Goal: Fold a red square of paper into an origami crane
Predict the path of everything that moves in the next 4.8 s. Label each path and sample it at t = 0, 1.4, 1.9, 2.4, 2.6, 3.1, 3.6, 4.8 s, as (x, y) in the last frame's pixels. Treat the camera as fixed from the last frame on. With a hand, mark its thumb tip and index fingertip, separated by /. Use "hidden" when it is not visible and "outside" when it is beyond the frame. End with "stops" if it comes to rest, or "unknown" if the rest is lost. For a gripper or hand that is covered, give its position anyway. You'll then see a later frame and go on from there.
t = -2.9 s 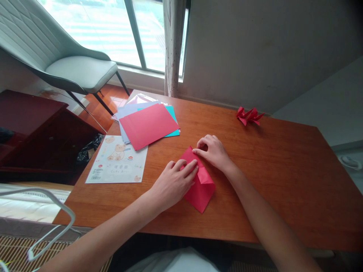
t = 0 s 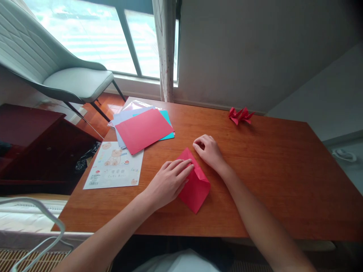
left hand: (186, 178)/(195, 167) (184, 166)/(187, 155) (184, 166)/(187, 157) (186, 170)/(192, 158) (186, 170)/(192, 158) (186, 172)/(192, 158) (186, 174)/(193, 159) (188, 174)/(192, 158)
right hand: (195, 144)/(194, 147) (202, 174)/(191, 168) (202, 174)/(191, 169) (203, 174)/(190, 169) (203, 174)/(190, 169) (203, 175)/(190, 169) stops

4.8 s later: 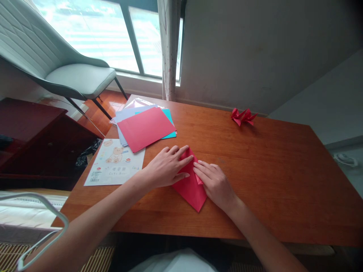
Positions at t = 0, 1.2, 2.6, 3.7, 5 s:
right hand: (201, 176)/(192, 170) (203, 175)/(192, 169) (192, 149)/(196, 151) (191, 149)/(196, 148) (188, 145)/(194, 144)

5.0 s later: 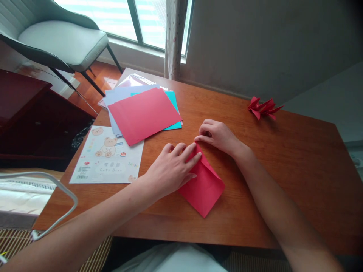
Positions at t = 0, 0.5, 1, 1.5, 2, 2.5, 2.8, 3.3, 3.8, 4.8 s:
creased red paper square: (200, 178) (201, 178) (199, 177) (199, 178) (200, 176) (199, 174) (198, 175) (192, 170) (193, 172) (194, 173)
left hand: (196, 174)/(201, 156) (194, 173)/(201, 155) (194, 172)/(203, 155) (194, 171)/(202, 156) (194, 171)/(200, 149) (193, 169)/(195, 151) (193, 169)/(196, 152) (182, 155)/(183, 141) (191, 159)/(194, 154) (181, 172)/(196, 151)
right hand: (195, 138)/(202, 138) (197, 143)/(202, 142) (202, 151)/(207, 143) (212, 160)/(211, 145) (218, 158)/(214, 152) (218, 159)/(210, 149) (208, 163)/(200, 157) (198, 157)/(196, 145) (199, 158)/(196, 150) (200, 159)/(196, 155)

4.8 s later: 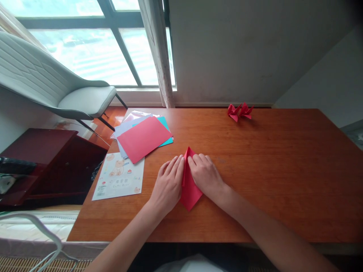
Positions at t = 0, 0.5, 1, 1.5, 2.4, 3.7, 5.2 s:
left hand: (178, 179)/(186, 159) (179, 179)/(187, 160) (179, 180)/(190, 163) (184, 181)/(190, 161) (183, 181)/(189, 165) stops
right hand: (193, 165)/(190, 163) (191, 161)/(187, 151) (191, 162)/(187, 150) (191, 161)/(187, 150) (192, 163)/(189, 152) (190, 162)/(188, 150) (187, 156)/(188, 147)

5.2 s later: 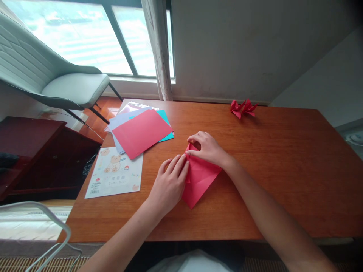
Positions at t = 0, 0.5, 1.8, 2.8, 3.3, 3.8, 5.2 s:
left hand: (184, 177)/(190, 162) (184, 177)/(190, 162) (184, 177)/(190, 163) (183, 177)/(189, 163) (183, 177)/(190, 164) (183, 177)/(189, 164) (176, 169)/(182, 158)
right hand: (188, 152)/(189, 143) (189, 145)/(191, 143) (193, 137)/(192, 139) (183, 154)/(188, 141) (188, 146)/(189, 138) (187, 147)/(189, 138) (192, 145)/(192, 142)

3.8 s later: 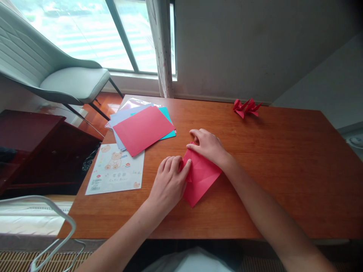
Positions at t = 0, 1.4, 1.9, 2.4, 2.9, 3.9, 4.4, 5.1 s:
creased red paper square: (196, 172) (195, 173) (184, 175) (185, 179) (185, 162) (193, 171) (194, 160) (191, 150)
left hand: (184, 175)/(191, 162) (178, 168)/(184, 156) (172, 157)/(172, 157) (168, 154)/(168, 161) (167, 154)/(165, 145) (178, 161)/(177, 151) (169, 154)/(167, 143) (174, 158)/(168, 143)
right hand: (189, 146)/(191, 137) (195, 143)/(194, 141) (199, 153)/(202, 158) (198, 154)/(199, 155) (202, 146)/(202, 147) (212, 143)/(201, 146) (208, 146)/(203, 138) (209, 143)/(206, 136)

